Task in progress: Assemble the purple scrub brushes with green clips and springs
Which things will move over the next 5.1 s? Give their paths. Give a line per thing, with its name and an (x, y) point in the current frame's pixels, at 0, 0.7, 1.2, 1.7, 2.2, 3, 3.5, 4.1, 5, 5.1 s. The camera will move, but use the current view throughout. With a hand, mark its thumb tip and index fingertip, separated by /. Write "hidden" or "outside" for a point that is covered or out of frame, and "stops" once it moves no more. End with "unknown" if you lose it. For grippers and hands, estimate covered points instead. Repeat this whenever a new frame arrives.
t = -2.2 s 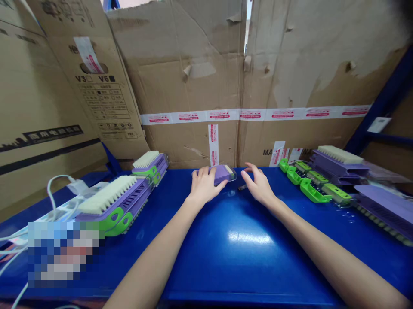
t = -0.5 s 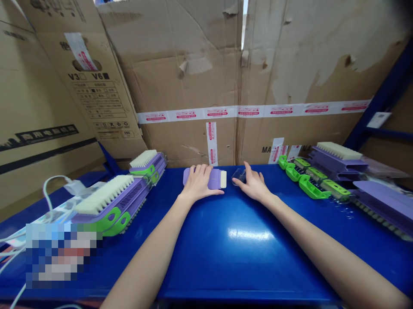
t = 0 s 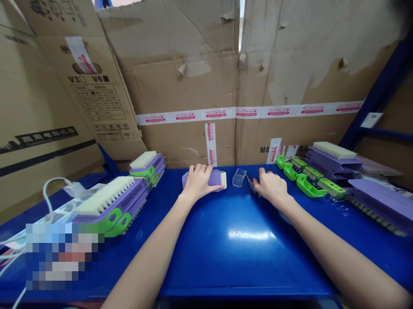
small screwdriver: (252, 185) (248, 182) (246, 179) (246, 171) (245, 173) (246, 178) (240, 184) (236, 185) stops
left hand: (222, 187)/(212, 167) (227, 186)/(220, 173) stops
right hand: (255, 179)/(261, 175) (239, 184)/(243, 184) (253, 185)/(248, 182) (252, 168)/(246, 169) (252, 171)/(245, 172) (246, 177)/(241, 178) (238, 185)/(231, 183) (236, 186)/(228, 182) (237, 186)/(230, 184) (237, 187)/(229, 185)

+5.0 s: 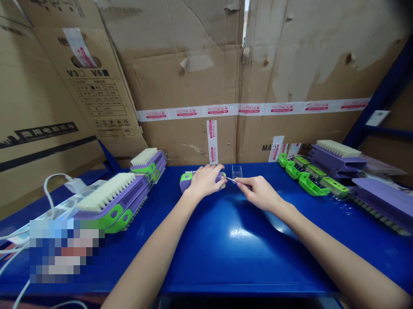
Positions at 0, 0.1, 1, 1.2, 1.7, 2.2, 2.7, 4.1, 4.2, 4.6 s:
small screwdriver: (237, 182) (237, 182) (234, 181) (235, 182) (233, 184) (238, 174) (257, 179) hidden hidden hidden
left hand: (225, 180)/(223, 169) (225, 181)/(223, 172) (223, 179)/(222, 172) (224, 180)/(223, 173) (223, 179)/(222, 174) (223, 178)/(218, 172) (225, 170)/(224, 162) (217, 168)/(212, 167) stops
right hand: (239, 184)/(231, 182) (238, 185)/(231, 183) (238, 186)/(232, 179) (238, 186)/(231, 180) (235, 190)/(228, 180) (242, 180)/(237, 173) (261, 183)/(257, 179) (235, 168)/(239, 166) (234, 168)/(238, 168) (231, 172)/(236, 168)

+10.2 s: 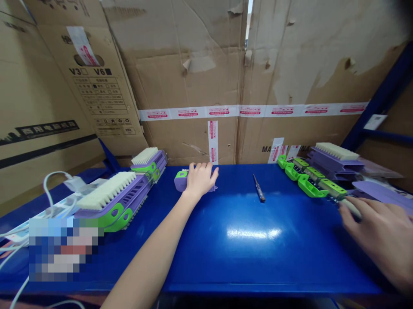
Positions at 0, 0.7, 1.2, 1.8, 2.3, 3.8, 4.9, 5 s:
purple scrub brush body: (196, 181) (201, 181) (222, 179) (228, 176) (228, 179) (240, 167) (234, 180) (234, 180)
clear plastic cap: (342, 204) (364, 217) stops
white lint roller: (352, 209) (362, 211) stops
green U-shaped clip: (182, 174) (188, 173) (201, 177) (216, 180) (216, 187) hidden (211, 183) (211, 183)
left hand: (217, 168)/(211, 169) (222, 167)/(217, 167) (226, 169)/(222, 161) (217, 180)/(215, 169) (217, 191)/(217, 169) (222, 178)/(227, 170) (211, 160)/(211, 154) (218, 162)/(218, 156)
right hand: (343, 205)/(348, 203) (226, 185)/(224, 168) (230, 186)/(234, 160) (244, 181)/(239, 161) (237, 190)/(237, 164) (257, 171)/(255, 151) (242, 171)/(249, 156) (251, 162)/(251, 153)

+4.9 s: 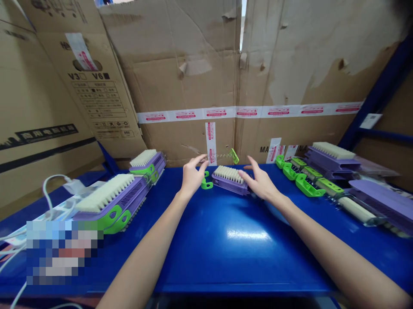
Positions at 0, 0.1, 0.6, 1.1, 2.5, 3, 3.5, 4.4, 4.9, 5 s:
flat green slotted plate: (235, 156) (239, 157) (246, 165) (244, 168) hidden hidden (348, 201) (336, 195) (345, 198) (347, 198)
metal coil spring: (219, 156) (224, 157) (229, 162) (229, 165) (218, 159) (218, 160) (221, 164) hidden hidden hidden
left hand: (208, 161)/(209, 155) (215, 163)/(216, 157) (221, 166)/(219, 161) (220, 167)/(218, 162) (212, 161)/(206, 172) (214, 163)/(208, 172) (218, 167)/(214, 174) (229, 177)/(228, 181) (223, 176)/(223, 179) (223, 175)/(222, 179)
right hand: (239, 172)/(246, 157) (247, 163)/(248, 154) (248, 164)/(245, 164) (245, 165)/(245, 168) unknown

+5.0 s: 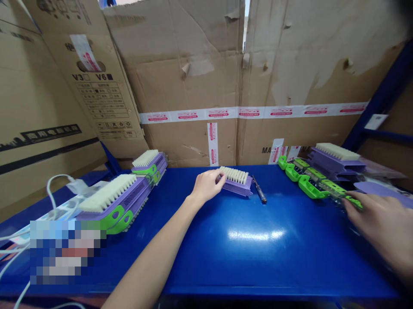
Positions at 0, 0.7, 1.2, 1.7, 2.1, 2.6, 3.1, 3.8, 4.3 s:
green U-shaped clip: hidden hidden (210, 181) (209, 186) (245, 179) (281, 214) (326, 214) (330, 205) (334, 208)
flat green slotted plate: (352, 201) (345, 201) (339, 202) (342, 200) (358, 206) stops
left hand: (225, 176)/(224, 179) (222, 176)/(220, 178) (210, 176)/(207, 171) (213, 190)/(206, 179) (257, 193)/(242, 185) (243, 189)/(239, 188) (230, 184)/(226, 174) (232, 182)/(225, 173) (233, 192)/(223, 173)
right hand: (346, 198)/(347, 198) (336, 197)/(340, 199) (335, 201)/(335, 195) (335, 197)/(340, 193) (292, 219)/(292, 199) (280, 230)/(275, 217) (330, 221)/(325, 214) (329, 207)/(330, 202) (248, 187)/(244, 172)

